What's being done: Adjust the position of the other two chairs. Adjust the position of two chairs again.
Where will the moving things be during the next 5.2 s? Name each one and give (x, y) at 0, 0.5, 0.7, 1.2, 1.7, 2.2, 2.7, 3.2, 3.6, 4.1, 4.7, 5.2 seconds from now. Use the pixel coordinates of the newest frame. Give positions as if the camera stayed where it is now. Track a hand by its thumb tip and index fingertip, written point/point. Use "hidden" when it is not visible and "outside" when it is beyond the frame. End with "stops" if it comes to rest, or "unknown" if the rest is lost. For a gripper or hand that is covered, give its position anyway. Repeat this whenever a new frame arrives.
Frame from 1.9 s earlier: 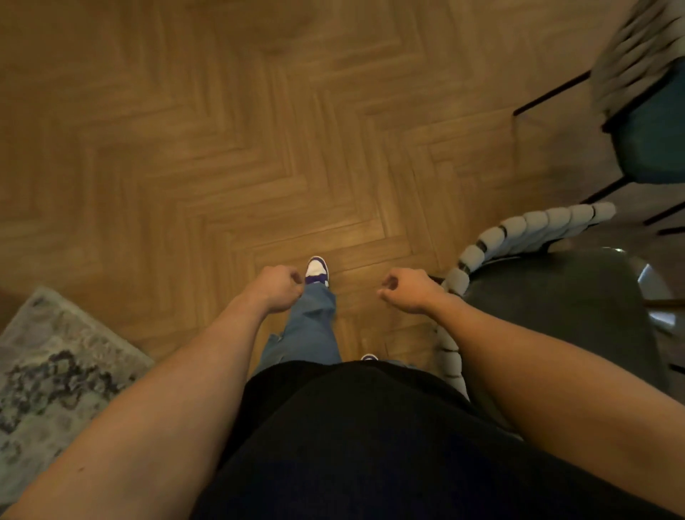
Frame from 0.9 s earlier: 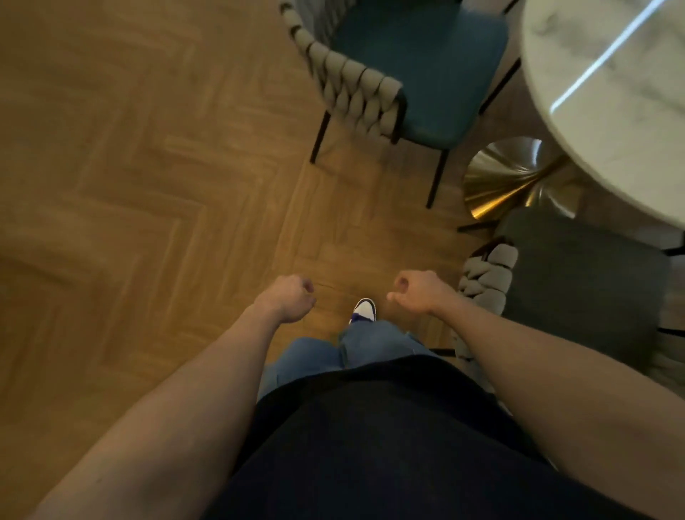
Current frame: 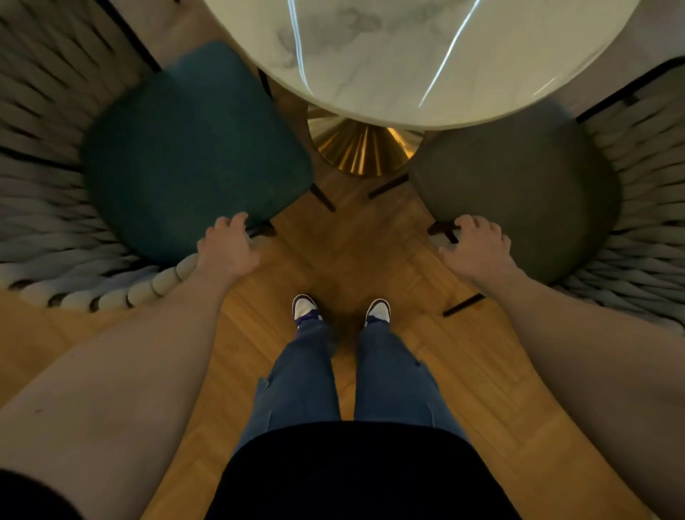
dark green woven-back chair: (177, 161) (186, 159) (204, 162) (226, 162) (233, 163) (234, 160) (233, 163) (233, 148) stops
olive-gray woven-back chair: (533, 195) (534, 197) (534, 196) (532, 196) (532, 196) (531, 193) (532, 193) (508, 173) (508, 173) (508, 173) (508, 173) hidden
left hand: (258, 251)/(244, 218) (271, 231)/(280, 238) (293, 231)/(302, 235) (326, 223)/(333, 227) (336, 222)/(343, 223) (338, 216)/(345, 220) (319, 235)/(314, 212) (303, 257)/(307, 259) (290, 323)/(294, 312) (186, 417)/(193, 397) (2, 483)/(15, 460) outside
right hand: (442, 245)/(458, 223) (465, 240)/(466, 221) (464, 238)/(464, 220) (464, 237)/(465, 220) (465, 240)/(466, 220) (466, 242)/(466, 218) (471, 241)/(475, 218) (476, 252)/(472, 244) (409, 299)/(408, 282) (267, 371)/(271, 339) (51, 422)/(69, 385) outside

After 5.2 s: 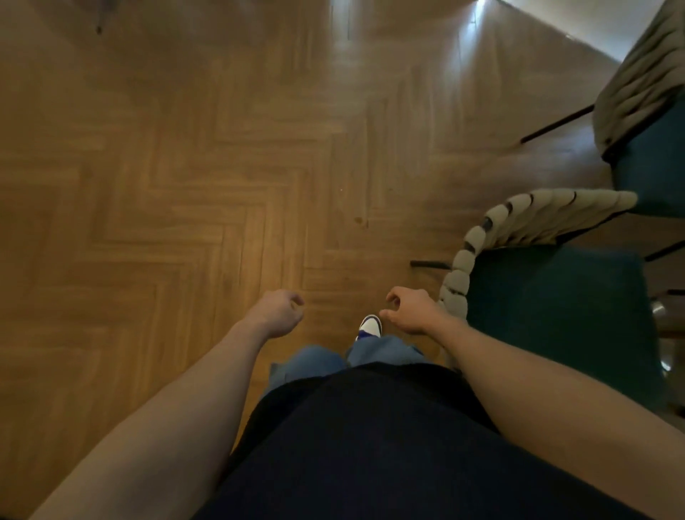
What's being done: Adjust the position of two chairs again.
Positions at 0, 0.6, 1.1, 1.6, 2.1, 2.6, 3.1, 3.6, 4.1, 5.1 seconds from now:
dark green woven-back chair: (551, 311) (551, 311) (551, 311) (551, 311) (551, 311) (551, 316) (549, 318) (548, 318) (547, 316) (488, 389)
teal woven-back chair: (651, 155) (651, 155) (651, 155) (651, 155) outside (684, 149) outside outside outside outside
left hand: (302, 307)/(301, 303) (337, 128)/(339, 129) (449, 51)/(450, 59) (587, 47)/(588, 58) (674, 62)/outside (663, 92)/(677, 100) (678, 105)/outside (679, 112)/outside (675, 115)/outside outside
right hand: (379, 312)/(389, 299) (400, 150)/(411, 153) (478, 103)/(485, 115) (581, 105)/(584, 126) (647, 117)/(640, 143) (616, 185)/(633, 211) (611, 191)/(630, 212) (606, 189)/(630, 213) (621, 195)/(633, 212) (646, 178)/(643, 175)

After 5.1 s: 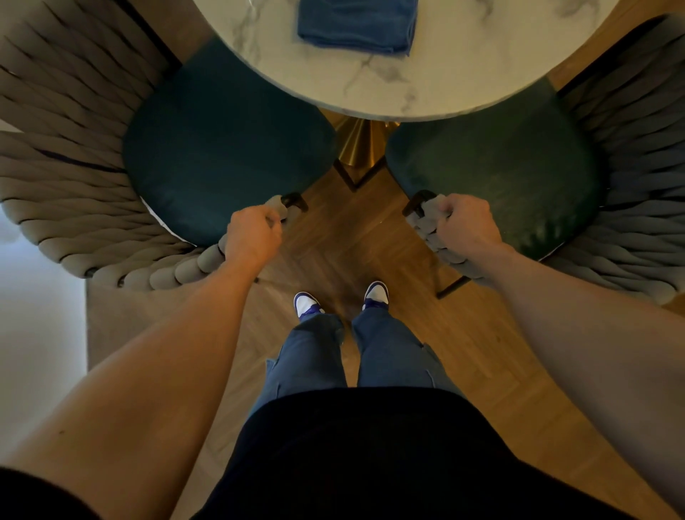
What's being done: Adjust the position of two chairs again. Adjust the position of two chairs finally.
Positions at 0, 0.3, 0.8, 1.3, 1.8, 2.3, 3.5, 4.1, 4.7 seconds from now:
left hand: (273, 218)/(280, 221) (277, 273)/(284, 277) (195, 365)/(202, 363) (45, 425)/(58, 421) outside outside outside outside outside
right hand: (444, 210)/(437, 213) (400, 253)/(396, 257) (270, 312)/(271, 316) (102, 377)/(108, 377) outside outside outside outside outside

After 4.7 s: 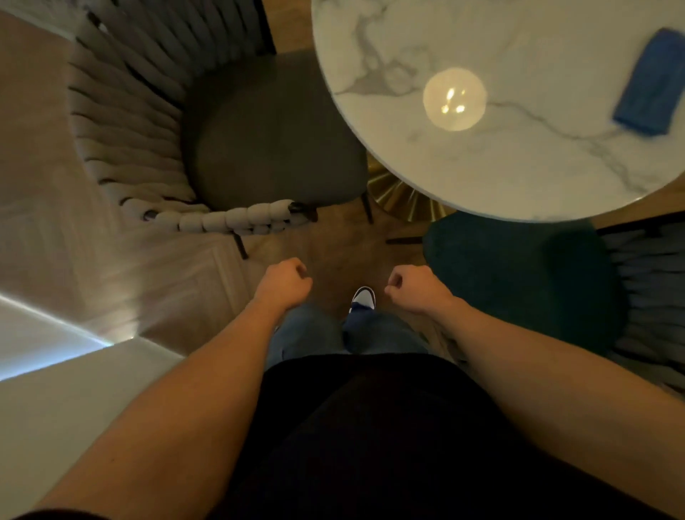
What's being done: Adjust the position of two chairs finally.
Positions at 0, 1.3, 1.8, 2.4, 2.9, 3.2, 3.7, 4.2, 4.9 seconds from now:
teal woven-back chair: (541, 284) (526, 294) (512, 284) (508, 276) (481, 262) (481, 262) (481, 262) (481, 262) hidden
gray woven-back chair: (257, 134) (258, 134) (262, 138) (270, 143) (271, 131) stops
left hand: (307, 277)/(303, 270) (296, 215)/(299, 209) (304, 215)/(308, 208) (317, 221)/(323, 210) (292, 223)/(295, 211) (252, 222)/(256, 224) (179, 277)/(185, 279) (41, 309)/(48, 313) outside
right hand: (386, 287)/(390, 289) (450, 315)/(449, 313) (431, 293)/(433, 293) (424, 290)/(432, 284) (384, 263)/(396, 249) (328, 249)/(334, 234) (251, 266)/(250, 265) (83, 283)/(94, 279) outside/(2, 151)

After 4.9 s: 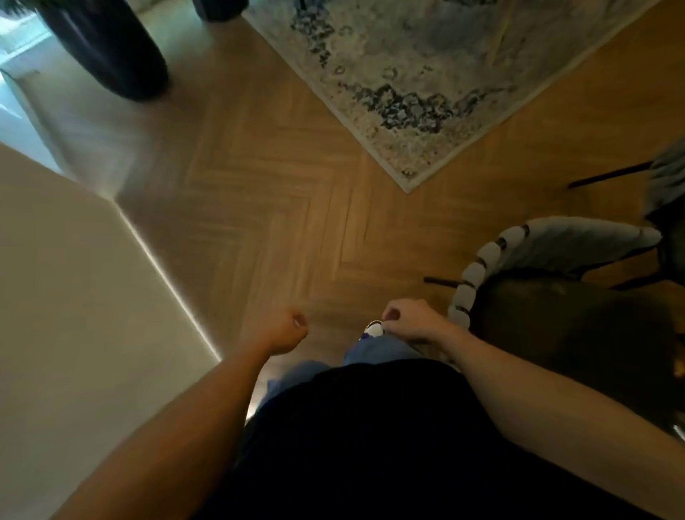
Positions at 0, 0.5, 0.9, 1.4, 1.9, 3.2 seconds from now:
olive-gray woven-back chair: (672, 225) (672, 225) (672, 225) (672, 225) (672, 225) outside
gray woven-back chair: (562, 332) (562, 332) (562, 332) (562, 332) (562, 332) (575, 352)
left hand: (303, 328)/(301, 334) (372, 172)/(371, 178) (450, 101)/(444, 106) (581, 105)/(572, 109) outside outside
right hand: (382, 326)/(383, 326) (430, 203)/(430, 206) (483, 147)/(481, 152) (580, 153)/(575, 160) (662, 203)/(664, 216) (648, 236)/(649, 251)

